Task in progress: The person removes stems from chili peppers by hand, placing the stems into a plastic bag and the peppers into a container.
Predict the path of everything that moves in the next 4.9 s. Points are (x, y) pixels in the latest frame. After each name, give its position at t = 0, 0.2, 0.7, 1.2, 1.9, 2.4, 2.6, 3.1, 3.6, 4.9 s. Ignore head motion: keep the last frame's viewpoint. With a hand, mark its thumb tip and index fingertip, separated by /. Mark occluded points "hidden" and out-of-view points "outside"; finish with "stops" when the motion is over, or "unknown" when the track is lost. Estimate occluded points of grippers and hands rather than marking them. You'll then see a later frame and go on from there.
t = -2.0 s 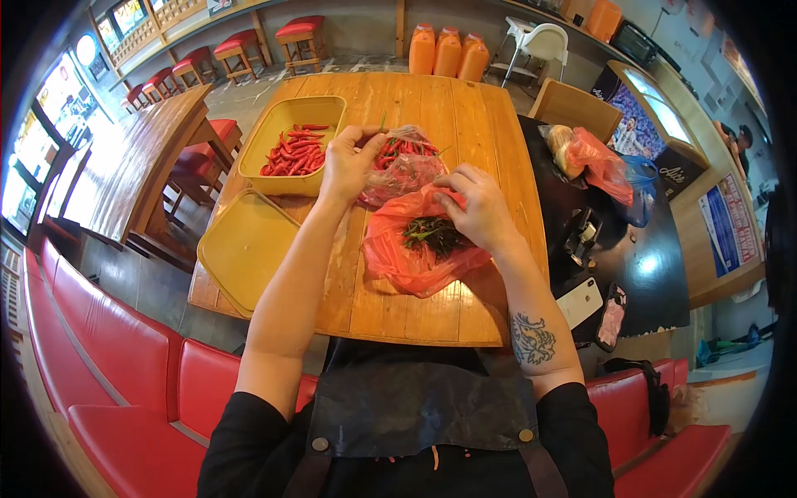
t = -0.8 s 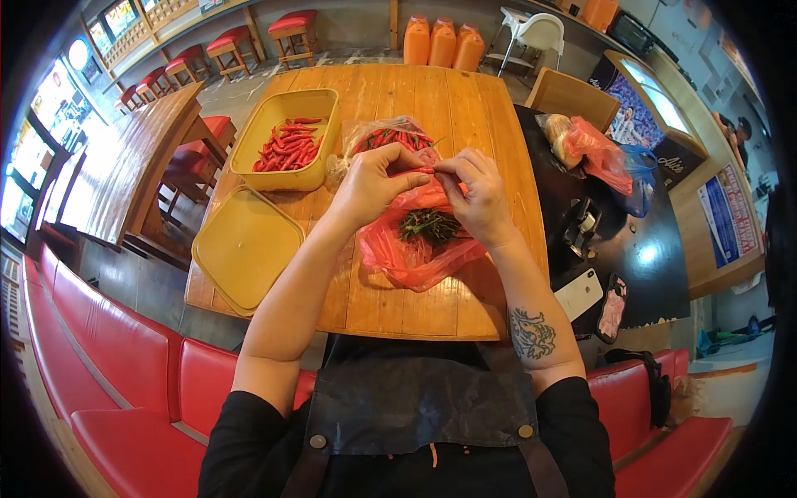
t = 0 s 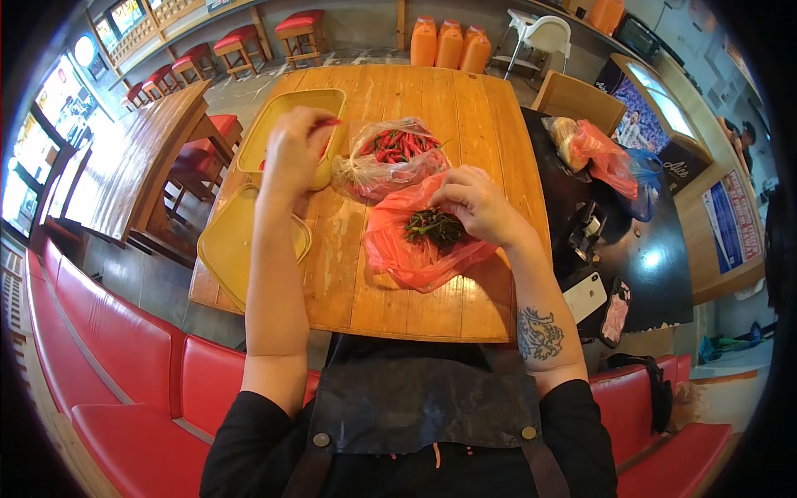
red chili pepper: hidden hidden hidden (368, 123) (434, 173) (433, 179) (434, 180) hidden hidden hidden
left hand: (335, 137)/(336, 124) (283, 129)/(279, 118) (382, 158)/(382, 151) (381, 128)/(374, 120) (436, 180)/(436, 167) (433, 185)/(436, 176) (432, 185)/(437, 177) (315, 115)/(310, 98) (380, 171)/(381, 162) (426, 188)/(431, 180)
right hand: (442, 208)/(439, 207) (434, 224)/(436, 219) (428, 225)/(436, 218) (439, 183)/(443, 165) (451, 176)/(455, 171) (446, 181)/(450, 178) (448, 184)/(449, 180) (440, 219)/(437, 211) (437, 209)/(438, 202) (444, 184)/(447, 181)

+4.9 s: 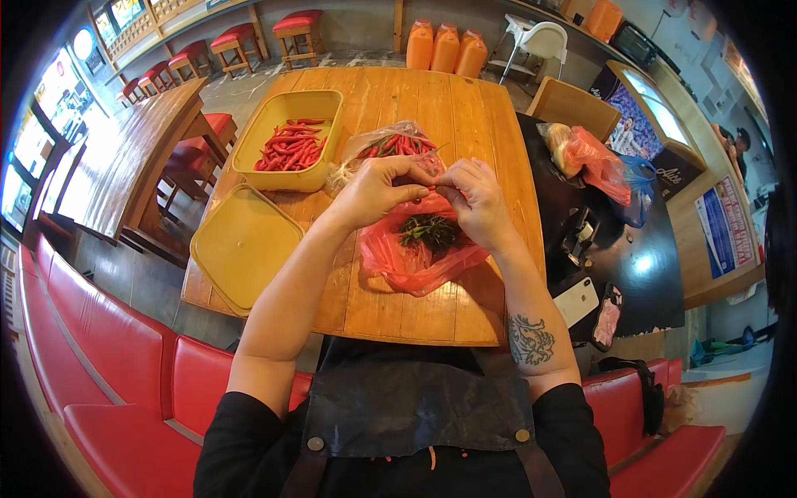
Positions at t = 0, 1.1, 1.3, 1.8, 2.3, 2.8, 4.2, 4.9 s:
red chili pepper: hidden hidden hidden hidden (373, 139) (414, 177) (352, 123) hidden
left hand: (422, 192)/(427, 184) (328, 129)/(328, 124) (388, 165)/(389, 161) (379, 174)/(381, 162) (374, 155)/(366, 143) (413, 187)/(420, 170) (359, 131)/(355, 125) (295, 156)/(297, 152)
right hand: (440, 189)/(443, 186) (429, 220)/(433, 213) (426, 223)/(429, 216) (423, 220)/(427, 214) (431, 202)/(431, 193) (449, 173)/(448, 158) (446, 183)/(454, 181) (430, 212)/(425, 202)

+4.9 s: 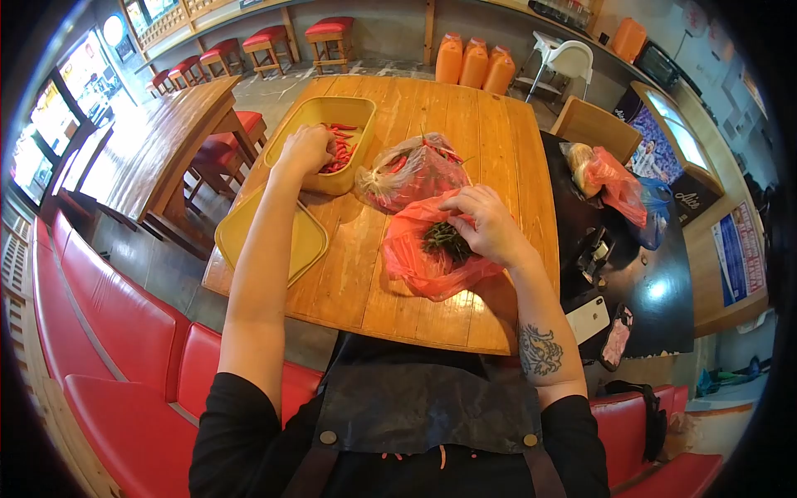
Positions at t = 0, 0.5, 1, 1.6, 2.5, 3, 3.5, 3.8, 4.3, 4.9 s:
red chili pepper: hidden hidden hidden hidden hidden hidden hidden hidden (424, 149) (459, 187)
left hand: (327, 159)/(328, 155) (330, 162)/(325, 153) (340, 169)/(334, 158) (437, 198)/(435, 186) (443, 198)/(439, 194) (439, 195)/(436, 188) (316, 139)/(305, 122) (368, 139)/(363, 131) (425, 161)/(418, 157) (458, 191)/(456, 184)
right hand: (454, 221)/(449, 211) (456, 216)/(454, 208) (453, 217)/(452, 210) (451, 203)/(452, 182) (455, 194)/(464, 197) (459, 192)/(462, 192) (461, 224)/(462, 216) (457, 229)/(457, 224) (462, 209)/(464, 203) (463, 195)/(463, 181)

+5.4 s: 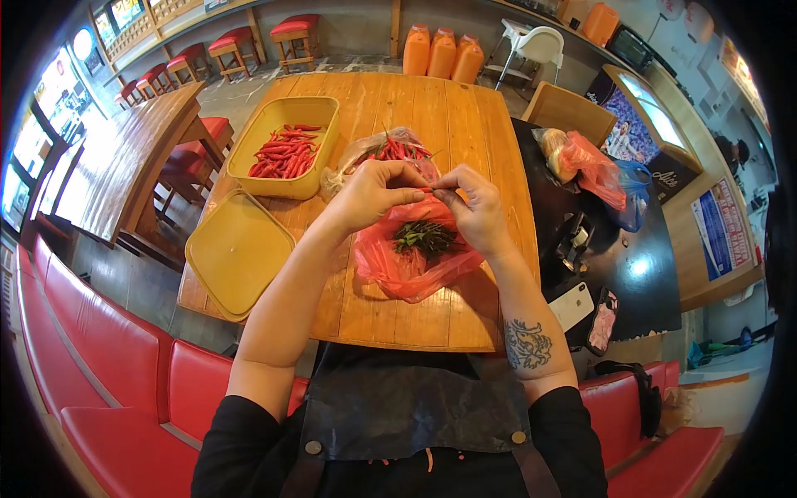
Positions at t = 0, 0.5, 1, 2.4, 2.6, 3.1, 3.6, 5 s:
red chili pepper: hidden hidden hidden (429, 184) (429, 184) (304, 127) hidden hidden
left hand: (421, 197)/(423, 188) (407, 207)/(413, 198) (315, 130)/(322, 114) (428, 186)/(421, 183) (432, 187)/(423, 188) (300, 133)/(297, 123) (363, 169)/(360, 161) (423, 191)/(415, 179)
right hand: (436, 193)/(441, 188) (432, 213)/(433, 208) (422, 231)/(425, 223) (439, 190)/(450, 194) (441, 188)/(451, 192) (439, 197)/(445, 198) (422, 223)/(423, 218) (442, 183)/(450, 182)

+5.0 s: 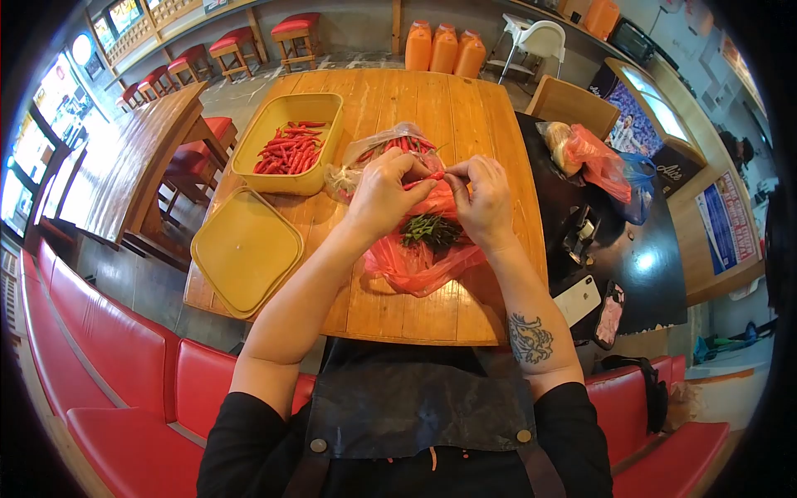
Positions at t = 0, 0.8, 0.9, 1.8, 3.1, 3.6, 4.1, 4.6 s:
left hand: (428, 184)/(421, 173) (294, 130)/(286, 121) (305, 120)/(298, 110) (391, 173)/(378, 166) (425, 188)/(425, 175) (421, 195)/(430, 185) (290, 131)/(289, 121) (400, 187)/(405, 163)
right hand: (448, 176)/(455, 175) (432, 210)/(430, 205) (429, 217)/(428, 213) (426, 213)/(429, 208) (442, 183)/(447, 179) (441, 197)/(441, 195) (434, 220)/(433, 214) (431, 218)/(429, 213)

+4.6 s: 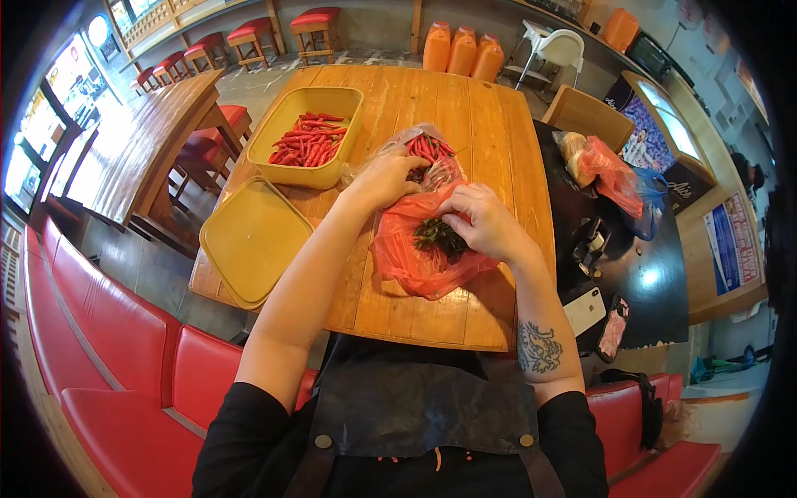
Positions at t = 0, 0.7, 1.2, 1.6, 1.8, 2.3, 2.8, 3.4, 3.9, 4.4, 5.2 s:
red chili pepper: hidden (406, 155) (433, 185) (454, 178) (452, 181) (449, 182) (446, 189) (448, 194) (447, 199) (447, 208) (444, 189)
left hand: (417, 187)/(423, 164) (404, 147)/(398, 144) (436, 156)/(432, 155) (451, 189)/(451, 172) (448, 190)/(448, 176) (445, 191)/(442, 185) (441, 197)/(443, 186) (441, 201)/(441, 191) (440, 205)/(443, 197) (438, 214)/(443, 207) (446, 193)/(443, 184)
right hand: (447, 221)/(445, 215) (449, 208)/(449, 201) (451, 192)/(454, 177) (464, 177)/(464, 176) (469, 181)/(466, 174) (463, 184)/(467, 171) (462, 196)/(463, 189) (462, 195)/(459, 189) (460, 198)/(458, 198) (458, 207)/(457, 208) (464, 190)/(462, 186)

